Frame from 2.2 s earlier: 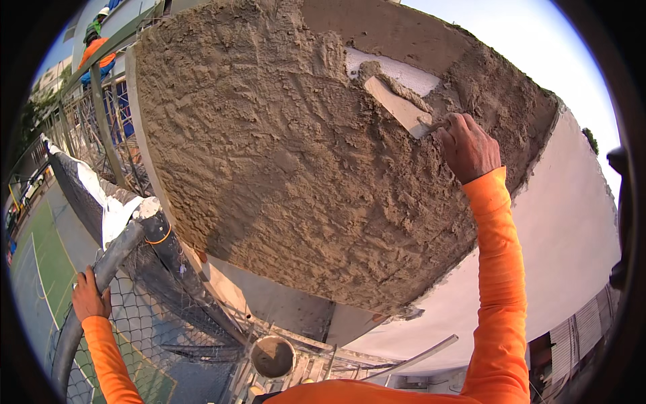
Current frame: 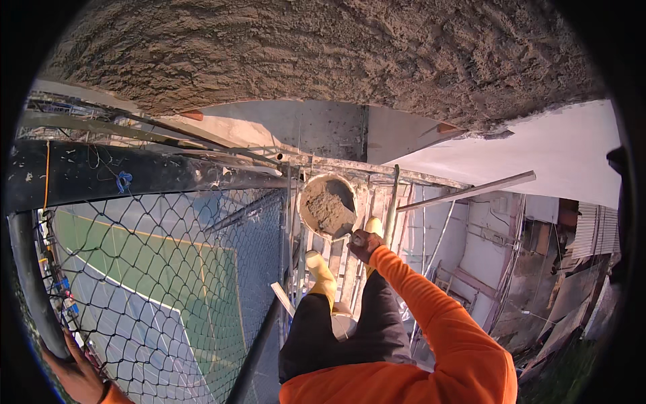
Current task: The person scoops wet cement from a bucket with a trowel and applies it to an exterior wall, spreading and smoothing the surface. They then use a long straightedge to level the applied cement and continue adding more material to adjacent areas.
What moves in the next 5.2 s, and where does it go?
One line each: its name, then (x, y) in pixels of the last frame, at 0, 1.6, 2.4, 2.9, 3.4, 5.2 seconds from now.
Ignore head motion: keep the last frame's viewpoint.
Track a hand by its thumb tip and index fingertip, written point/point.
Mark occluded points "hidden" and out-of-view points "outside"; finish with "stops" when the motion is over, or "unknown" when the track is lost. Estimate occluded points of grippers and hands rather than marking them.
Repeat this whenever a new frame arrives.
metal trowel with wooden handle: (333, 220) (348, 238) (325, 222) (392, 156) hidden (327, 224)
right hand: (350, 246)/(353, 237) (346, 261)/(353, 256) (327, 238)/(331, 235) (389, 260)/(369, 225) unknown

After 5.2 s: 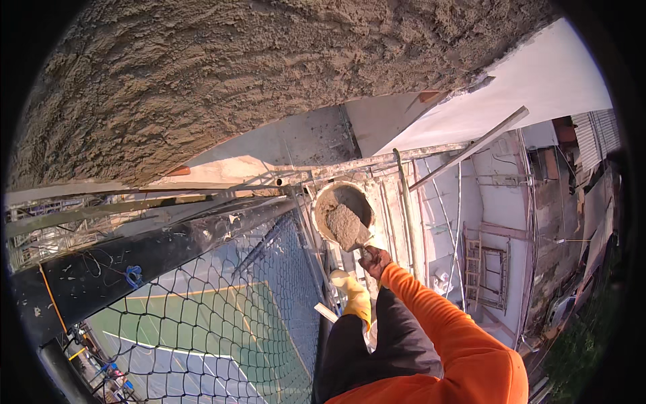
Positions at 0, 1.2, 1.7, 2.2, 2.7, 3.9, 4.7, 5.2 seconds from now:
metal trowel with wooden handle: (351, 233) hidden hidden hidden hidden hidden (390, 222) (341, 215)
left hand: outside outside outside outside outside (139, 397)/outside outside unknown
right hand: (360, 260)/(359, 254) (78, 303)/(51, 208) unknown

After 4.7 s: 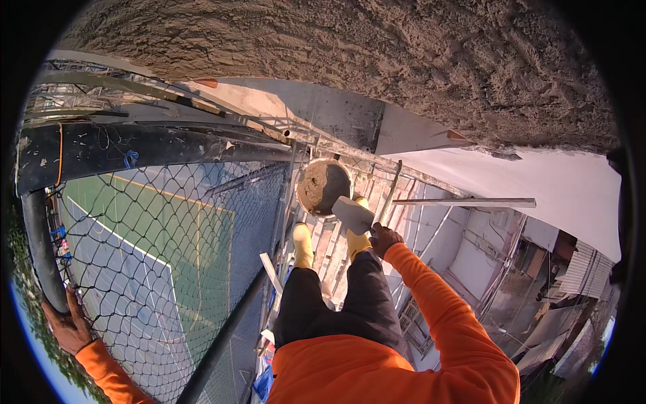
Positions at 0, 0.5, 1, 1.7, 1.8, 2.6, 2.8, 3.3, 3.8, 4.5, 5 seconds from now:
metal trowel with wooden handle: (356, 217) (323, 189) (327, 211) hidden hidden (335, 192) (322, 190) (322, 205) hidden (309, 209) (324, 185)
right hand: (372, 237)/(376, 227) (326, 201)/(332, 197) (327, 240)/(333, 237) unknown

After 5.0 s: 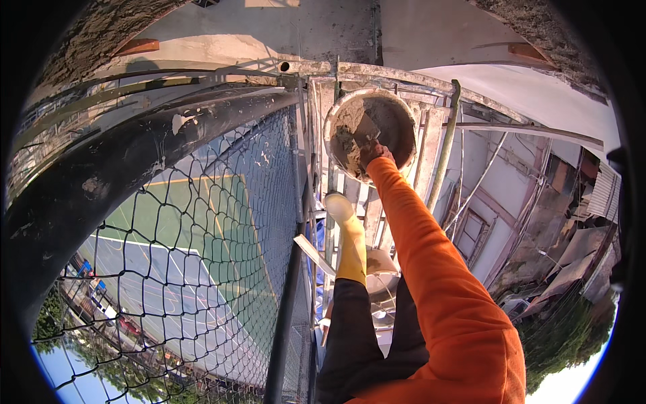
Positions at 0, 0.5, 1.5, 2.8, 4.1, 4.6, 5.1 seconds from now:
metal trowel with wooden handle: (364, 129) (404, 184) hidden (404, 178) (392, 187) (367, 132) (393, 172)
right hand: (365, 152)/(375, 146) (414, 235)/(413, 223) unknown

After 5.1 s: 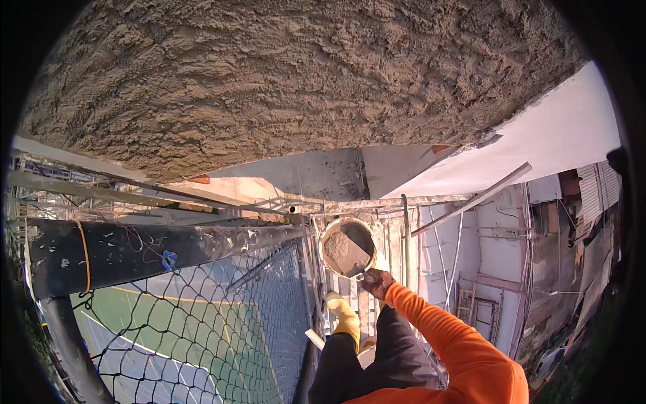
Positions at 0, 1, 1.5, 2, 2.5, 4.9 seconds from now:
metal trowel with wooden handle: (351, 258) (91, 138) (377, 258) (348, 252) stops
right hand: (360, 283)/(361, 276) (153, 228)/(154, 161) (385, 277)/(390, 268) (351, 262)/(356, 260) (370, 273)/(372, 269) (363, 276)/(362, 272)

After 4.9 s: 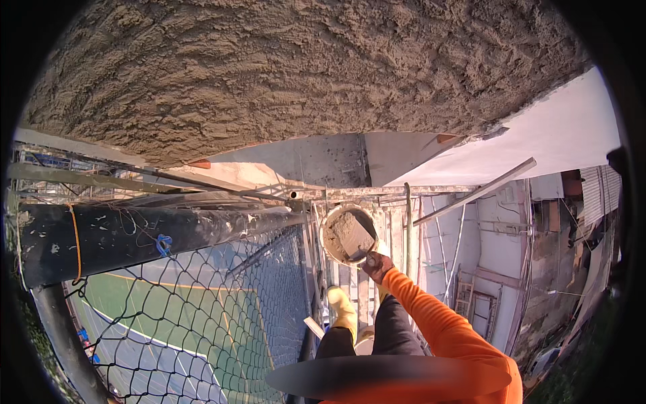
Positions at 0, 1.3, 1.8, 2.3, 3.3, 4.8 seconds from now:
metal trowel with wooden handle: (353, 238) (352, 251) (348, 233) (348, 243) (58, 232) (453, 221)
right hand: (364, 264)/(363, 260) (360, 284)/(365, 270) (352, 242)/(356, 243) (365, 254)/(368, 257) (156, 264)/(101, 215) (459, 248)/(458, 236)

